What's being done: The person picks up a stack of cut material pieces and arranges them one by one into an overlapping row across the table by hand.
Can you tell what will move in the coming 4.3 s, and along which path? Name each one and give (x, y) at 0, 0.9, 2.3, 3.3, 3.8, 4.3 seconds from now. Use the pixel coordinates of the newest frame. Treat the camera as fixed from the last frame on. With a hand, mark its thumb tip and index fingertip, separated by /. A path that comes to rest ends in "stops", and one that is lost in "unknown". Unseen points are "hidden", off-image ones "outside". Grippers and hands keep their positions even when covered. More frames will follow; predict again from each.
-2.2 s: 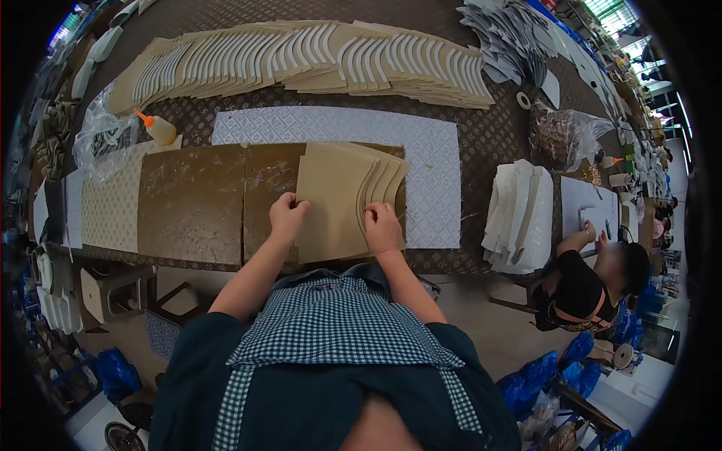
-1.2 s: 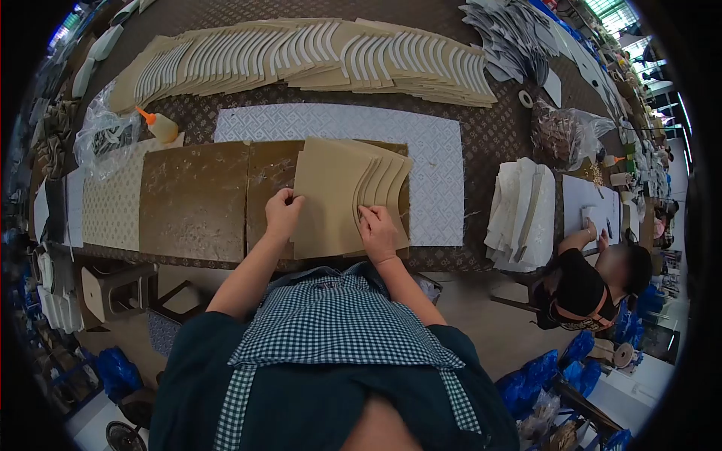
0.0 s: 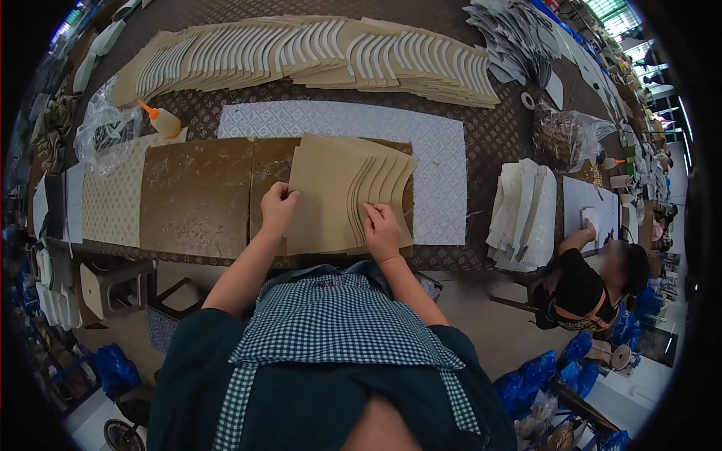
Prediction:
left hand: (296, 193)/(293, 191) (287, 193)/(285, 192) (273, 192)/(271, 190) (335, 226)/(346, 205) (363, 243)/(375, 228) (365, 240)/(375, 227)
right hand: (369, 220)/(367, 205) (365, 222)/(358, 207) (364, 222)/(357, 208) (378, 248)/(378, 234) (400, 247)/(400, 234) (520, 263)/(544, 245)

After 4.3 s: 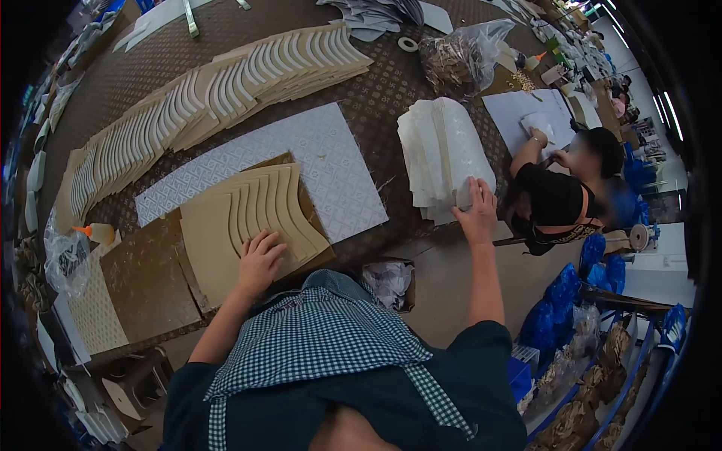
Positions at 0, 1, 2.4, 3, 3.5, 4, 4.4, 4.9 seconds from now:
stack of tan cut material pieces: (460, 153) (301, 224) (163, 279) (197, 257) stops
left hand: (279, 262)/(283, 247) (265, 270)/(237, 225) (146, 296)/(146, 295) (167, 272)/(168, 270) (174, 268)/(175, 264) (177, 268)/(176, 266) (170, 267)/(170, 264) (171, 264)/(171, 260)
right hand: (457, 211)/(473, 180) (294, 237)/(283, 229) (170, 286)/(174, 286) (217, 262)/(222, 262) (225, 261)/(230, 261) (220, 263)/(219, 258) stops

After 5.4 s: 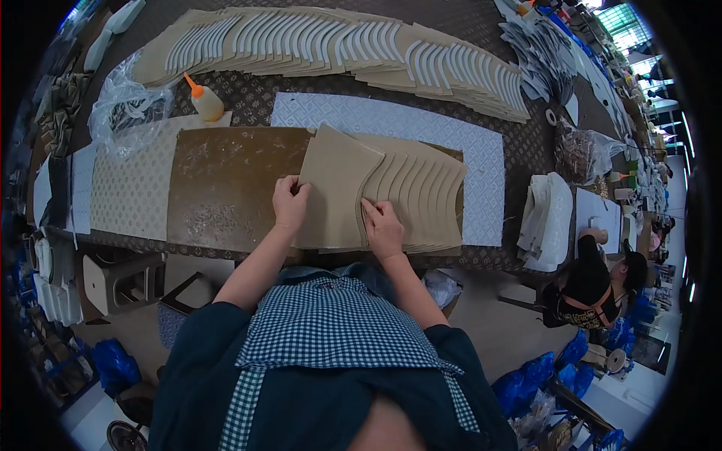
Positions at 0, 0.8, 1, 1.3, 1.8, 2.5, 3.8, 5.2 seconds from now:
stack of tan cut material pieces: (335, 188) (326, 189) (326, 189) (326, 188) (319, 189) (316, 188) (307, 186) (295, 187)
left hand: (305, 185)/(301, 181) (296, 185)/(292, 183) (296, 184)/(292, 182) (296, 184)/(292, 182) (288, 184)/(284, 183) (285, 183)/(282, 182) (272, 184)/(269, 182) (254, 184)/(251, 183)
right hand: (368, 216)/(365, 202) (368, 216)/(364, 203) (368, 217)/(365, 202) (368, 216)/(363, 202) (361, 221)/(355, 208) (362, 222)/(356, 208) (346, 220)/(341, 207) (336, 222)/(331, 209)

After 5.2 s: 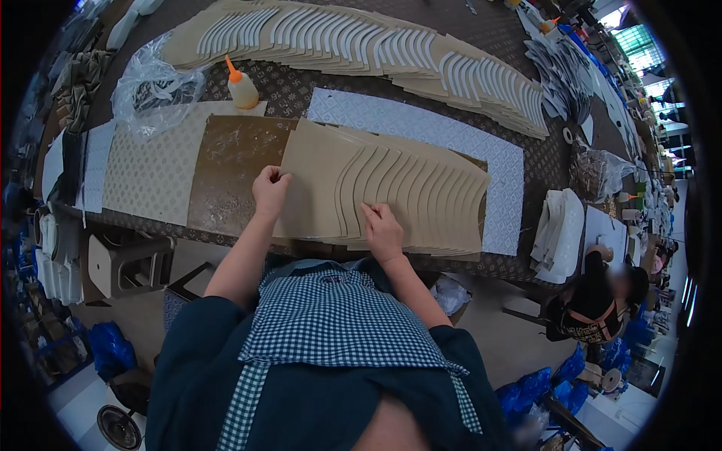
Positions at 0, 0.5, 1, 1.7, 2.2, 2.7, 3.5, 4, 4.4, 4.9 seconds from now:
stack of tan cut material pieces: (325, 183) (321, 182) (282, 163) stops
stack of tan cut material pieces: (564, 236) (564, 236) (564, 236) (564, 236) (564, 236) (566, 235) (568, 222) (341, 201) (244, 191) (241, 190)
left hand: (288, 175)/(284, 174) (278, 174)/(275, 174) (293, 181)/(287, 159) (363, 230)/(377, 213) (384, 240)/(395, 228) (392, 238)/(401, 220) (448, 232)/(459, 193) (299, 225)/(299, 200) (221, 189)/(221, 189) (217, 190)/(220, 193)
right hand: (369, 219)/(365, 207) (369, 220)/(364, 207) (391, 223)/(389, 213) (391, 254)/(394, 241) (521, 252)/(531, 244) (552, 266)/(567, 252) (592, 238)/(596, 228) (428, 160)/(405, 148) (269, 190)/(267, 195) (257, 191)/(251, 196)

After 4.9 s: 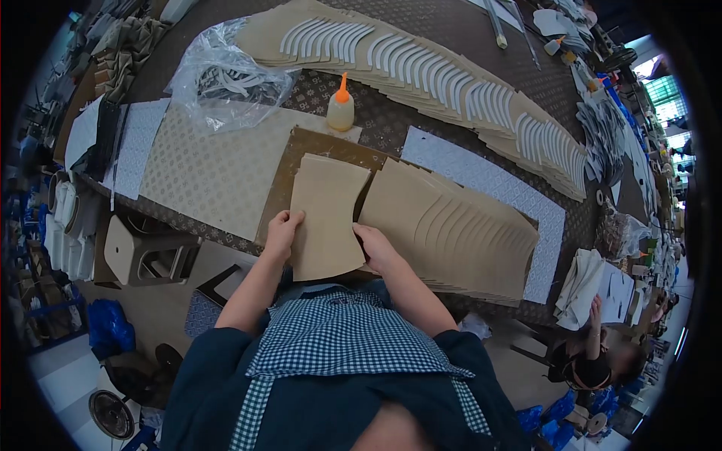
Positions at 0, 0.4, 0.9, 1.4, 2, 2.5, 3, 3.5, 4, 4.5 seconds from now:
stack of tan cut material pieces: (327, 216) (321, 216) (316, 213) (333, 208) (352, 206) (355, 208) (368, 215) (367, 214) (365, 214) (361, 213)
left hand: (301, 213)/(301, 215) (296, 215)/(294, 218) (296, 218)/(294, 221) (309, 210)/(302, 207) (329, 207)/(321, 202) (335, 211)/(327, 206) (349, 216)/(342, 210) (344, 212)/(339, 208) (343, 213)/(336, 208) (336, 210)/(331, 207)
right hand: (351, 224)/(340, 226) (345, 216)/(337, 219) (340, 216)/(331, 216) (362, 227)/(365, 229) (385, 223)/(389, 225) (396, 230)/(399, 234) (403, 238)/(408, 243) (404, 239)/(407, 241) (404, 240)/(407, 243) (398, 240)/(397, 230)

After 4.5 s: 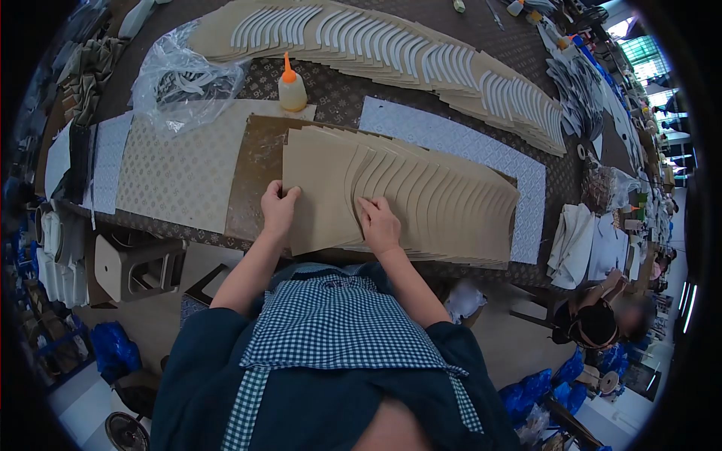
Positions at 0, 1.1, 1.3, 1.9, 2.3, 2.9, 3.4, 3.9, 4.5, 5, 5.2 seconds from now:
stack of tan cut material pieces: (323, 189) (314, 188) (314, 188) (309, 187) (309, 187) (303, 186) (301, 186) (297, 186) (292, 184) stops
left hand: (296, 190)/(292, 188) (287, 188)/(281, 187) (287, 188)/(282, 187) (283, 186)/(279, 185) (282, 187)/(277, 187) (273, 185)/(268, 185) (272, 185)/(266, 184) (267, 186)/(262, 186) (260, 184)/(255, 183) stops
right hand: (364, 211)/(361, 202) (357, 212)/(353, 201) (357, 213)/(353, 201) (358, 213)/(352, 200) (348, 213)/(342, 199) (349, 214)/(342, 199) (348, 214)/(342, 200) (336, 212)/(329, 199) (337, 213)/(329, 201) (328, 210)/(319, 198) (328, 210)/(319, 198)

